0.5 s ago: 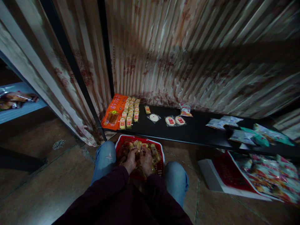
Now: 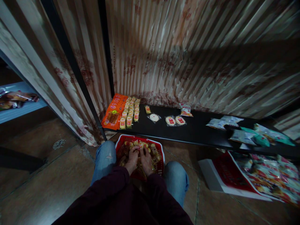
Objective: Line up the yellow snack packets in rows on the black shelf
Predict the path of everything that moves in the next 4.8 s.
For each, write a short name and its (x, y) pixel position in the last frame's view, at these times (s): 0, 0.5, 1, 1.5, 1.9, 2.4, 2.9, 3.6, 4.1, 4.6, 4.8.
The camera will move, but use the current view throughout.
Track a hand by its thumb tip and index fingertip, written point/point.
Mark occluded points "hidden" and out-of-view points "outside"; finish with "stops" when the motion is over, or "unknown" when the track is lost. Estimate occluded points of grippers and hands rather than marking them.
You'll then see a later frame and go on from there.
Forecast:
yellow snack packet with red label: (141, 147) (142, 145) (142, 143) (140, 138) (139, 135) (139, 129) (138, 125) (139, 121) (137, 120) stops
left hand: (140, 151)/(139, 149) (141, 150)/(140, 147) (140, 150)/(140, 144) (137, 144)/(138, 139) (136, 141)/(138, 137) (136, 135)/(138, 131) (135, 131)/(137, 127) (136, 128)/(138, 124) (137, 126)/(138, 124) stops
right hand: (141, 148)/(142, 146) (144, 147)/(143, 144) (143, 145)/(142, 142) (142, 140)/(140, 137) (141, 137)/(140, 133) (140, 132)/(141, 128) (140, 128)/(140, 124) (139, 124)/(140, 121) stops

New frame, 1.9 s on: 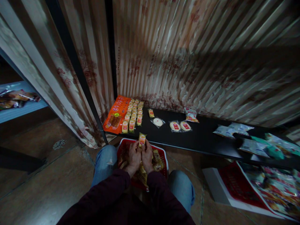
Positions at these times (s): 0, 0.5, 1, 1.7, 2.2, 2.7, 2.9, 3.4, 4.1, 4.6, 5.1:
yellow snack packet with red label: (142, 141) (142, 134) (141, 130) (141, 126) (140, 125) stops
left hand: (139, 147)/(141, 143) (138, 141)/(141, 136) (137, 136)/(140, 132) (139, 133)/(141, 129) (140, 132)/(141, 128) (141, 132)/(140, 128) (141, 131)/(140, 127) (140, 132)/(140, 127) (140, 137)/(141, 133) (141, 147)/(143, 142) (138, 165)/(140, 166)
right hand: (144, 143)/(143, 138) (143, 138)/(144, 134) (142, 133)/(143, 129) (142, 129)/(143, 126) (142, 127)/(142, 124) (142, 128)/(141, 125) (142, 128)/(142, 125) (141, 128)/(141, 124) (142, 133)/(141, 129) (143, 145)/(141, 138) unknown

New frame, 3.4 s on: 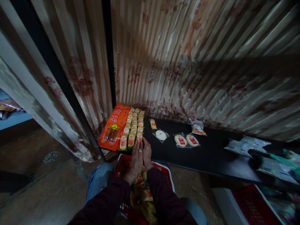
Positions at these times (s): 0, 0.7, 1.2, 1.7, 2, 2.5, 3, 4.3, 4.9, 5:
yellow snack packet with red label: hidden hidden hidden hidden hidden (143, 189) (142, 186) (144, 179) stops
left hand: (140, 150)/(140, 142) (141, 157)/(142, 149) (141, 169)/(144, 162) (137, 191)/(140, 191) (142, 190)/(142, 191) (142, 196)/(144, 192) (140, 186)/(139, 187) (143, 184)/(141, 180) (142, 183)/(143, 175) (142, 183)/(143, 175)
right hand: (142, 143)/(141, 138) (143, 149)/(142, 144) (144, 164)/(141, 155) unknown

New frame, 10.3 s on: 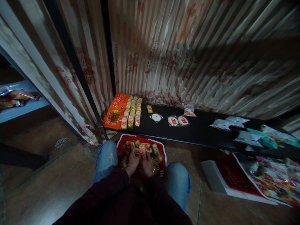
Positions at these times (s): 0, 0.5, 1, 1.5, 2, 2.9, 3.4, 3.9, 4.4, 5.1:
yellow snack packet with red label: (142, 149) (142, 144) (142, 138) (140, 128) (139, 123) stops
left hand: (139, 156)/(140, 151) (137, 150)/(140, 145) (137, 145)/(140, 138) (136, 136)/(139, 128) (136, 132)/(137, 124) (132, 131)/(135, 124) (127, 131)/(129, 122) (125, 126)/(127, 121) (126, 127)/(127, 121) (130, 127)/(129, 118)
right hand: (145, 153)/(144, 150) (143, 147)/(142, 145) (143, 140)/(142, 137) (141, 132)/(142, 128) (139, 127)/(141, 124) (138, 126)/(141, 122) stops

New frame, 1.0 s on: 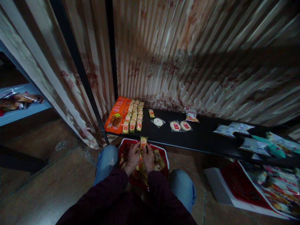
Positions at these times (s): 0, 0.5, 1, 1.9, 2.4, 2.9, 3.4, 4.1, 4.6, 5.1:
yellow snack packet with red label: (143, 143) (142, 133) (141, 128) (140, 127) (140, 128) (140, 128) stops
left hand: (138, 151)/(142, 143) (138, 142)/(141, 133) (137, 137)/(139, 129) (133, 136)/(137, 129) (128, 135)/(130, 127) (127, 131)/(128, 125) (128, 131)/(128, 125) (131, 131)/(131, 123) stops
right hand: (145, 146)/(144, 143) (143, 137)/(143, 133) (141, 132)/(142, 128) (140, 130)/(143, 126) (139, 131)/(143, 127) (139, 131)/(143, 127) (139, 130)/(143, 126) (140, 129)/(141, 126) stops

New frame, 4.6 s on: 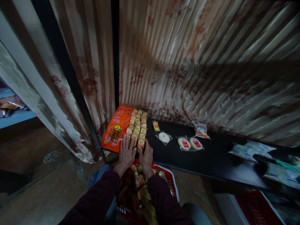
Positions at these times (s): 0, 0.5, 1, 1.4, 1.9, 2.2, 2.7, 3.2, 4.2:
left hand: (134, 148)/(133, 138) (134, 148)/(134, 137) (133, 148)/(133, 138) (132, 149)/(132, 139) (131, 153)/(131, 142) (130, 154)/(131, 143) (127, 149)/(131, 139) (126, 150)/(131, 138) (128, 164)/(136, 153)
right hand: (141, 147)/(145, 140) (141, 146)/(144, 140) (141, 147)/(144, 141) (141, 148)/(145, 142) (142, 151)/(145, 144) (142, 151)/(145, 145) (143, 150)/(144, 145) (143, 149)/(144, 144) (148, 155)/(147, 150)

